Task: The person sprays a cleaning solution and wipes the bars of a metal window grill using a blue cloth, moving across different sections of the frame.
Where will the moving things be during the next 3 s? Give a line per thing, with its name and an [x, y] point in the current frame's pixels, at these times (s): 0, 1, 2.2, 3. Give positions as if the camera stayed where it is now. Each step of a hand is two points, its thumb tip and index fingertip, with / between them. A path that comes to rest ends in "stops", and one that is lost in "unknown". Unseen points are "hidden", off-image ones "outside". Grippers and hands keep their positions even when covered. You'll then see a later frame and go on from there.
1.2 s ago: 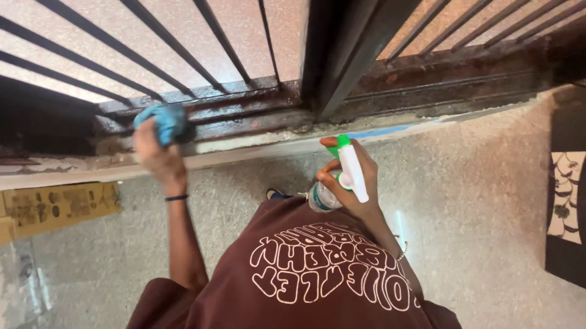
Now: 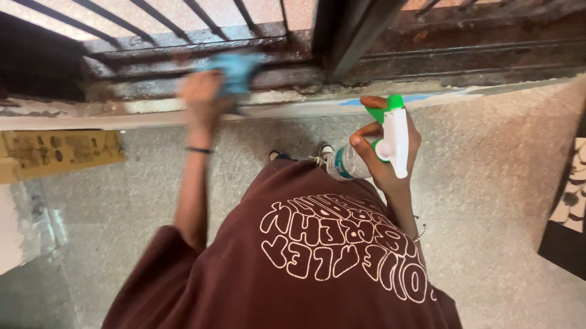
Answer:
blue cleaning cloth: [231, 72] [226, 65] outside outside
clear spray bottle with white and green nozzle: [371, 151] [355, 160] [362, 163] [363, 178]
left hand: [223, 93]/[220, 81] [233, 80]/[226, 61] outside outside
right hand: [352, 138]/[372, 101] [335, 149]/[344, 115] [348, 146]/[359, 111] [344, 161]/[357, 126]

